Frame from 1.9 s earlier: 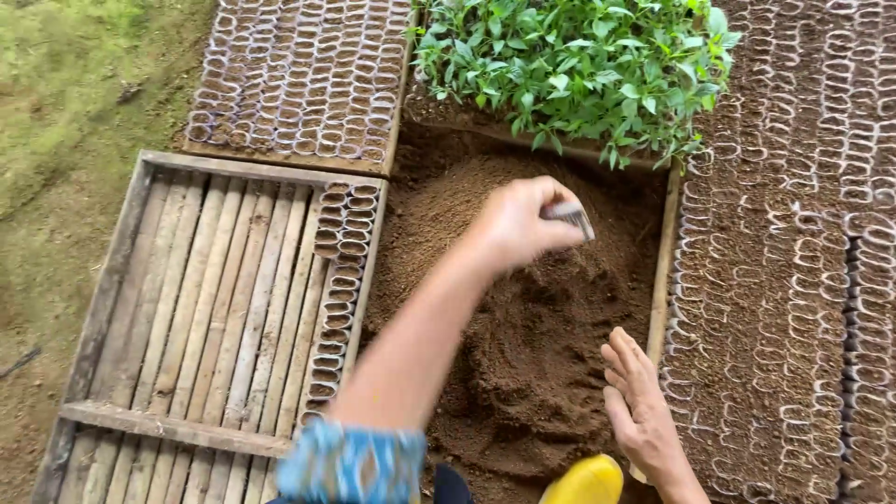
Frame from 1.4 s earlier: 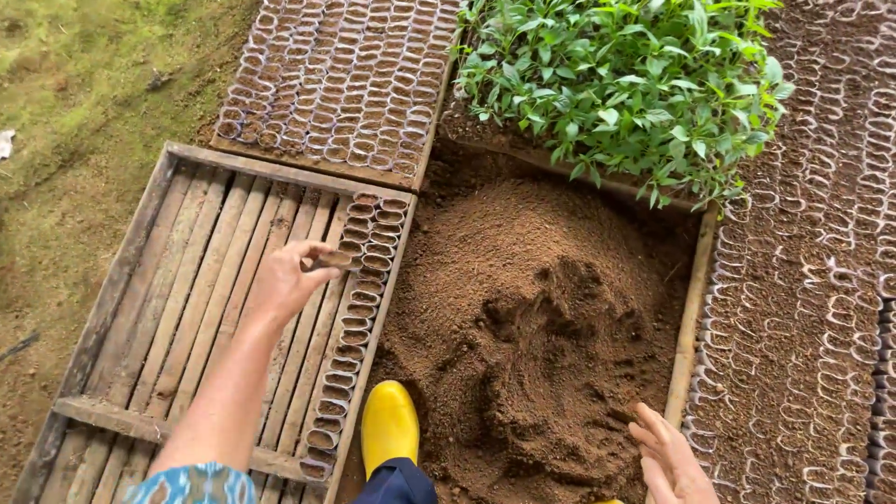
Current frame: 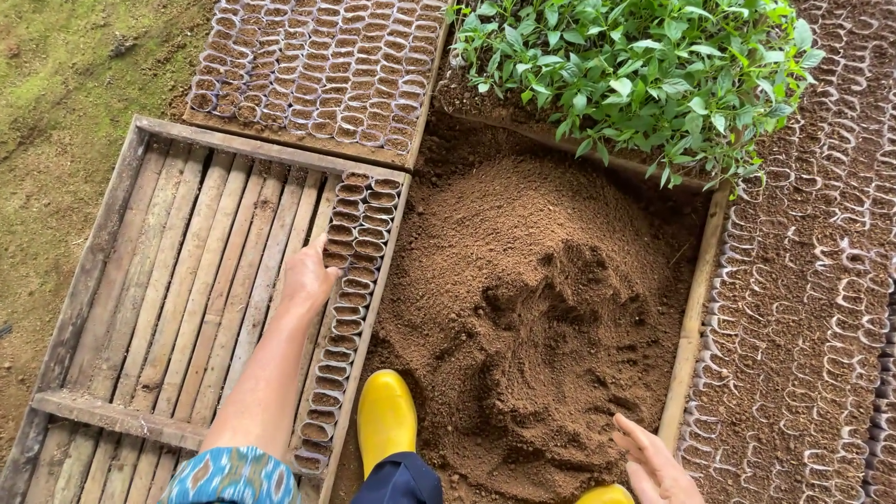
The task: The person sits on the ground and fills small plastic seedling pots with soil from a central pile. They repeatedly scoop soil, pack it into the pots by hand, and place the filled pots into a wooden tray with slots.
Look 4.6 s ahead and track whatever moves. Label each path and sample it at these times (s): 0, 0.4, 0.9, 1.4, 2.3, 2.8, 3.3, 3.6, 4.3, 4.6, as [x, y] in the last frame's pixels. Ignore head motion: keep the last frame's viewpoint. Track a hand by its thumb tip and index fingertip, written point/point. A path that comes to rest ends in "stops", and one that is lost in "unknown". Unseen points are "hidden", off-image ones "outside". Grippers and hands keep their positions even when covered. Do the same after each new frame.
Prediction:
small translucent plastic seedling pot: hidden hidden hidden hidden hidden hidden outside outside [561, 432] [565, 452]
left hand: [345, 271]/[325, 233] [340, 274]/[320, 231] [310, 280]/[312, 229] [399, 226]/[399, 228] [507, 467]/[559, 425] [496, 464]/[537, 420] [492, 459]/[536, 417] [548, 494]/[592, 450] [545, 429]/[589, 417] [573, 452]/[572, 459]
right hand: [633, 470]/[617, 415] [633, 466]/[618, 414] [642, 455]/[627, 416] outside/[675, 469] outside outside outside outside [571, 423]/[561, 422] [564, 450]/[555, 435]

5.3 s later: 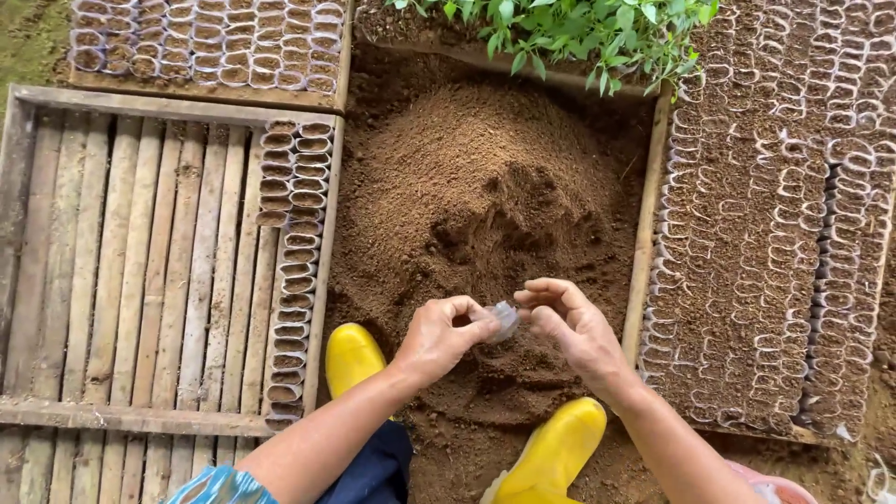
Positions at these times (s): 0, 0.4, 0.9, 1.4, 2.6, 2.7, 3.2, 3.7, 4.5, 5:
small translucent plastic seedling pot: [500, 321] [500, 318] [506, 327] [514, 322] [517, 325] [517, 324] [517, 317] [515, 338] [523, 307] [508, 314]
left hand: [497, 324]/[491, 329] [501, 320]/[501, 318] [496, 324]/[493, 326] [500, 328]/[499, 334] [505, 331]/[503, 332] [505, 332]/[502, 333] [506, 308]/[507, 313] [507, 322]/[508, 331] [517, 314]/[505, 316] [497, 327]/[516, 297]
right hand: [530, 313]/[523, 291] [517, 316]/[514, 315] [521, 322]/[511, 299] [542, 311]/[533, 298] [546, 323]/[540, 302] [536, 331]/[530, 312] [526, 327]/[523, 312] [524, 338]/[526, 341] [529, 325]/[522, 321] [520, 330]/[527, 324]

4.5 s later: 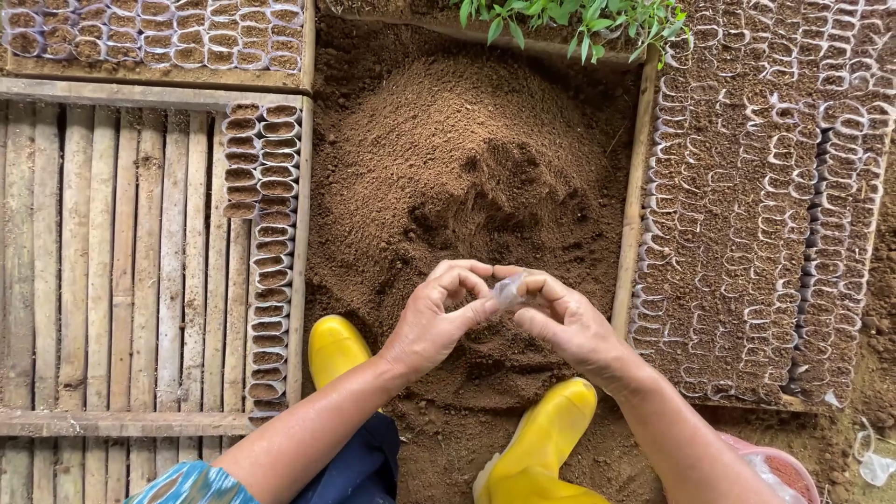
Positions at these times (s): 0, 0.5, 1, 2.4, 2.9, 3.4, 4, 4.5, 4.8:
small translucent plastic seedling pot: [507, 291] [493, 298] [492, 338] [479, 265] [498, 271] [497, 274] [478, 275] stops
left hand: [500, 298]/[488, 301] [481, 313]/[499, 281] [484, 349]/[472, 347] [465, 275]/[466, 281] [484, 277]/[487, 287] [485, 277]/[488, 285] [460, 277]/[463, 285] [459, 281]/[465, 290] [466, 289]/[471, 294]
right hand: [513, 309]/[506, 305] [506, 314]/[512, 307] [496, 334]/[504, 327] [512, 308]/[504, 289] [547, 257]/[529, 255] [518, 254]/[512, 227] [508, 311]/[512, 271] [518, 275]/[511, 268] [496, 257]/[490, 256]

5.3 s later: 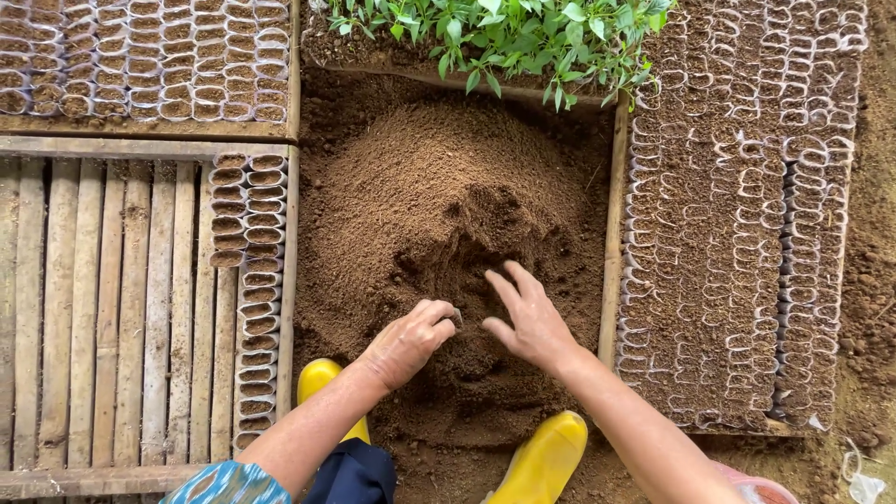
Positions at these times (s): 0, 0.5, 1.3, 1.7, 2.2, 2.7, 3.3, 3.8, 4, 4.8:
small translucent plastic seedling pot: [455, 318] [457, 320] [485, 324] [472, 324] [459, 325] [463, 339] [465, 327] [474, 333] stops
left hand: [447, 331]/[446, 336] [451, 330]/[450, 337] [483, 333]/[484, 331] [483, 345]/[488, 296] [469, 346]/[479, 328] [463, 356]/[474, 332] [467, 338]/[472, 311] [477, 347]/[487, 317] [482, 348]/[490, 318] [481, 363]/[490, 306]
right hand: [482, 322]/[487, 272] [501, 338]/[494, 321] [495, 334]/[482, 323] [491, 335]/[482, 324] [519, 340]/[473, 317] [540, 310]/[499, 295] [504, 356]/[484, 342] [496, 340]/[491, 322] [488, 337]/[476, 327] [491, 348]/[482, 337]

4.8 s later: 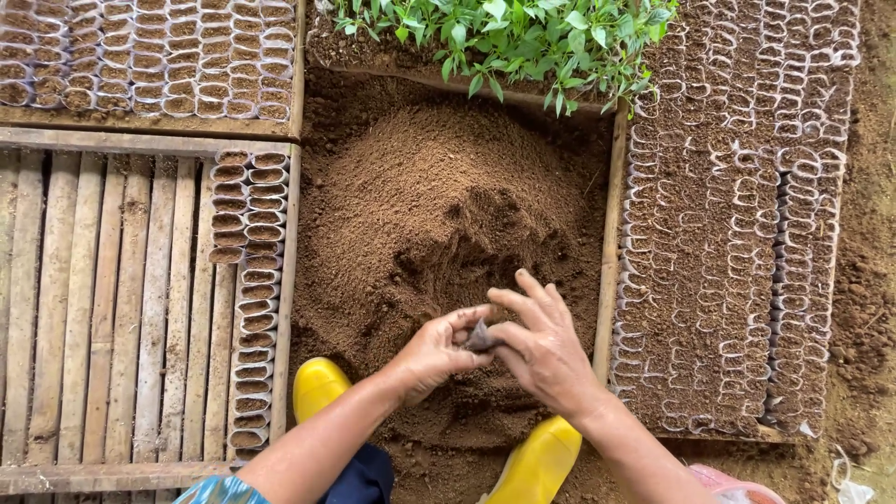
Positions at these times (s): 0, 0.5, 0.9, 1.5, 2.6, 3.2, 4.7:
small translucent plastic seedling pot: [480, 337] [479, 347] [483, 344] [470, 352] [566, 415] [553, 459] [527, 448]
left hand: [483, 362]/[493, 307] [471, 338]/[495, 322] [472, 335]/[494, 321] [464, 360]/[487, 337] [563, 491]/[579, 409] outside/[574, 444] [553, 467]/[557, 413]
right hand: [494, 348]/[485, 336] [496, 353]/[486, 344] [527, 344]/[489, 322] [492, 351]/[476, 344] [590, 339]/[574, 310] [772, 342]/[722, 353] outside/[540, 472]

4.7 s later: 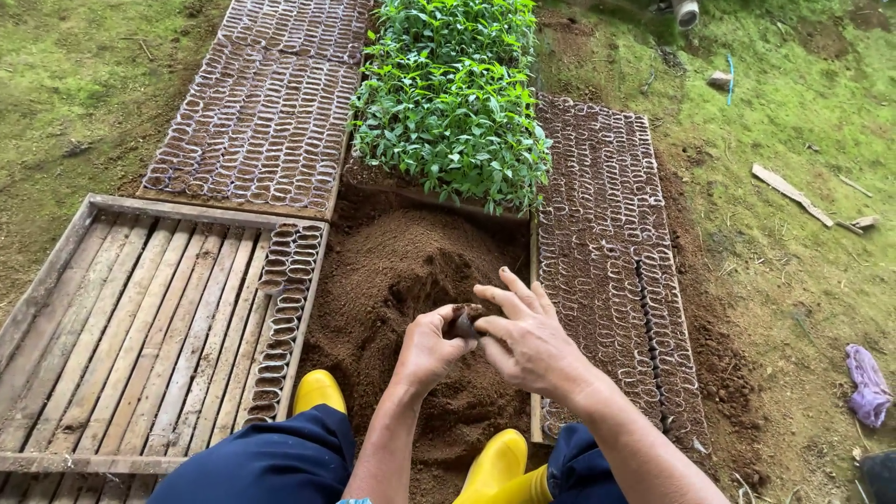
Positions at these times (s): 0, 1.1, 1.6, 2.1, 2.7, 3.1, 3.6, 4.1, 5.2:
small translucent plastic seedling pot: [465, 323] [475, 326] [472, 327] [469, 328] [466, 330] [460, 329] [457, 328] [461, 328] [459, 341]
left hand: [480, 344]/[481, 314] [460, 317]/[470, 301] [457, 315]/[469, 303] [456, 325]/[467, 301] [458, 329]/[471, 309] [464, 321]/[464, 299] [462, 325]/[462, 307] [467, 342]/[461, 309] [473, 355]/[473, 327]
right hand: [487, 341]/[471, 332] [508, 319]/[471, 299] [510, 339]/[470, 318] [521, 328]/[477, 302] [513, 349]/[464, 316] [493, 338]/[458, 310] [464, 340]/[465, 336] [485, 373]/[491, 364] [515, 282]/[505, 277]

